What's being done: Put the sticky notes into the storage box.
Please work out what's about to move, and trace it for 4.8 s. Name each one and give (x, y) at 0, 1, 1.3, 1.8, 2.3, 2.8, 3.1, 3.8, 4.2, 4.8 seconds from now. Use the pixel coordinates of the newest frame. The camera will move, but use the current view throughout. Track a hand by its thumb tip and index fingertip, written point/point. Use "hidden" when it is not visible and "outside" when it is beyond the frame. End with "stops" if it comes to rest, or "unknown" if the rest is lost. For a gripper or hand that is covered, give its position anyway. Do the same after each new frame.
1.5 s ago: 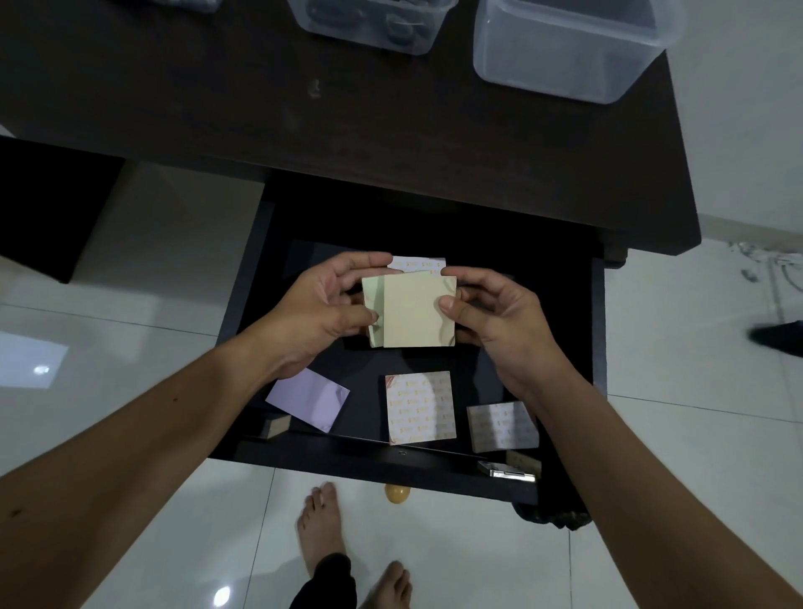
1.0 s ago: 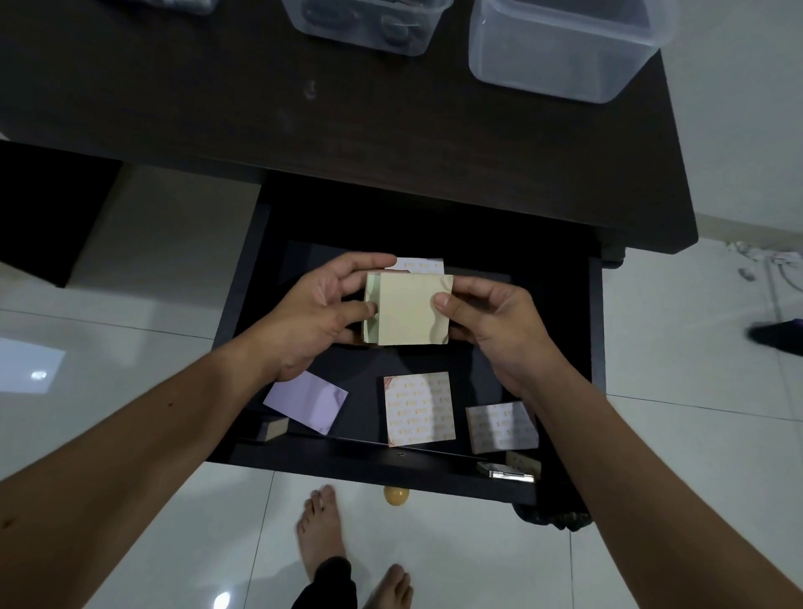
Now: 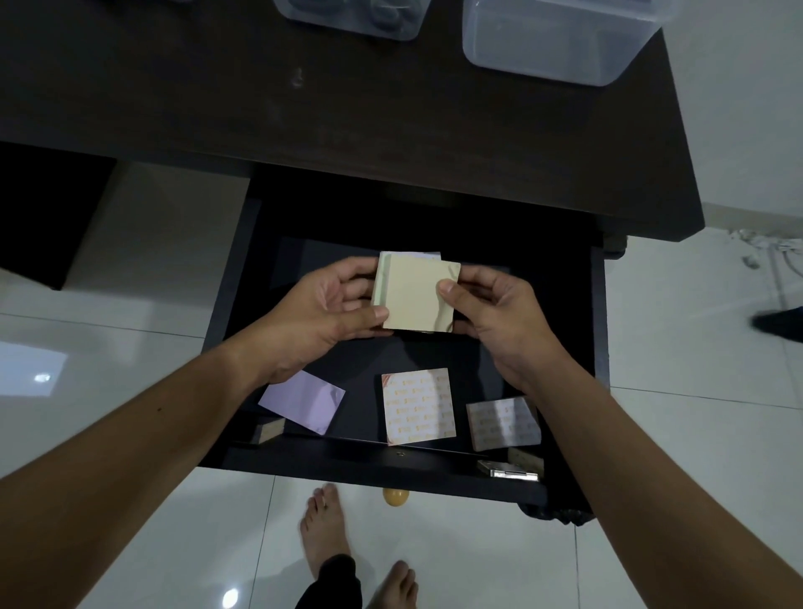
stack of yellow sticky note pads: (415, 294) (413, 297) (399, 292) (395, 293) (390, 299) (407, 310) (401, 307) (398, 305) (400, 311) (408, 323)
square white patterned sticky note pad: (418, 406) (418, 406) (418, 406) (423, 415) (428, 327) (415, 313) (406, 308) (402, 306) (399, 313) (410, 337)
small white patterned sticky note pad: (503, 423) (503, 423) (503, 423) (503, 423) (503, 423) (503, 423) (503, 423) (505, 430) (453, 334) (419, 302)
left hand: (383, 318)/(391, 269) (389, 317)/(394, 260) (379, 309)/(387, 253) (376, 307)/(388, 255) (381, 318)/(399, 270) (394, 320)/(402, 273) (386, 320)/(388, 269) (384, 319)/(386, 268) (389, 324)/(403, 274) (396, 332)/(406, 272)
right hand: (443, 287)/(439, 275) (433, 303)/(437, 286) (434, 376)/(431, 341) (431, 403)/(417, 372) (446, 308)/(440, 292) (423, 289)/(429, 277) (445, 342)/(460, 319) (487, 424)/(474, 410) (447, 320)/(444, 300) (407, 287)/(427, 279)

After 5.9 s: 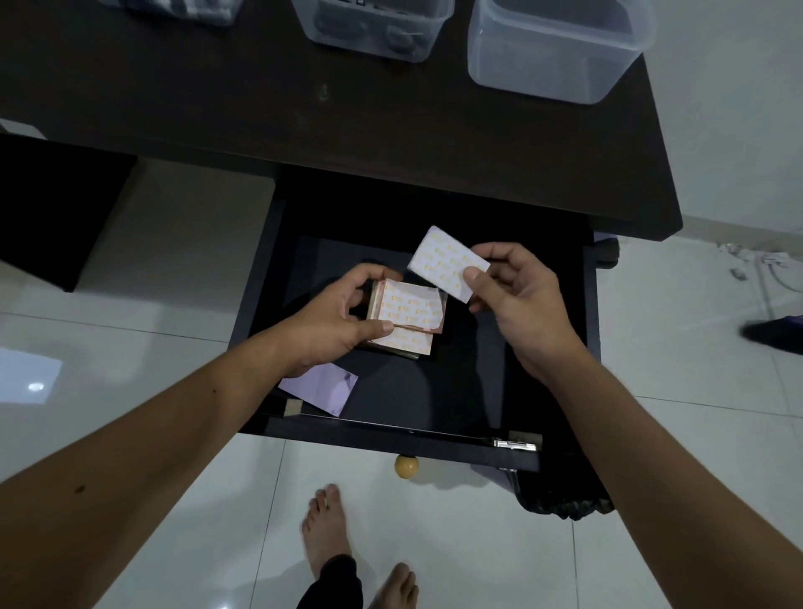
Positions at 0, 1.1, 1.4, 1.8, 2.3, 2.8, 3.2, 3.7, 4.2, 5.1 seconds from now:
stack of yellow sticky note pads: (404, 324) (400, 296) (388, 276) (389, 274) (397, 281) (409, 295) (413, 294) (419, 305) (477, 198) outside
square white patterned sticky note pad: (404, 337) (404, 312) (394, 294) (396, 292) (402, 302) (412, 315) (415, 315) (417, 329) (469, 251) outside
small white patterned sticky note pad: (448, 264) (409, 277) (396, 259) (398, 258) (405, 267) hidden hidden hidden hidden hidden
purple sticky note pad: (319, 387) (319, 387) (319, 387) (316, 383) (382, 355) (427, 277) (422, 277) (426, 286) (490, 178) outside
left hand: (389, 331)/(401, 282) (396, 311)/(399, 256) (387, 297)/(386, 239) (392, 297)/(389, 236) (395, 304)/(397, 244) (402, 315)/(406, 251) (405, 310)/(409, 253) (411, 312)/(414, 262) (461, 187)/(467, 127) outside
right hand: (467, 274)/(471, 256) (427, 303)/(444, 281) (371, 366)/(369, 341) (332, 390)/(341, 371) (408, 345)/(401, 336) (459, 264)/(451, 257) (447, 266)/(450, 244) (447, 283)/(439, 269) (524, 181)/(509, 159) outside

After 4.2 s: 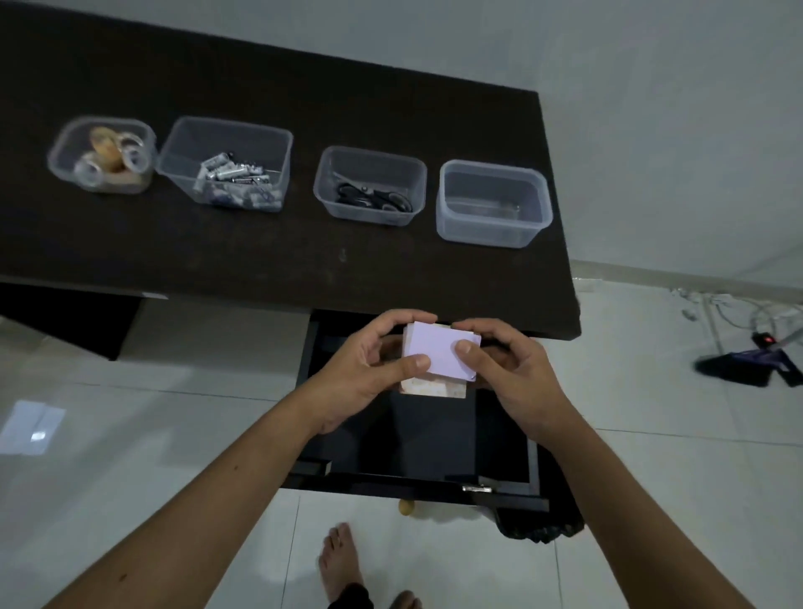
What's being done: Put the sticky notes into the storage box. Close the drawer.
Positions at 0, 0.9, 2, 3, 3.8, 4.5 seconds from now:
stack of yellow sticky note pads: (435, 365) (511, 171) (488, 200) stops
square white patterned sticky note pad: (434, 387) (507, 196) (489, 220) (481, 216) stops
purple sticky note pad: (443, 350) (509, 166) (485, 194) stops
black desk drawer: (418, 421) (418, 421) (418, 421) (418, 421) (411, 404) (420, 353)
left hand: (427, 361)/(430, 319) (496, 172)/(492, 161) (473, 195)/(465, 186) (422, 324)/(411, 286) (357, 508)/(355, 485) (364, 385)/(363, 357)
right hand: (462, 347)/(455, 329) (528, 157)/(535, 149) (494, 187)/(497, 194) (508, 323)/(512, 295) (457, 511)/(455, 488) (459, 389)/(466, 370)

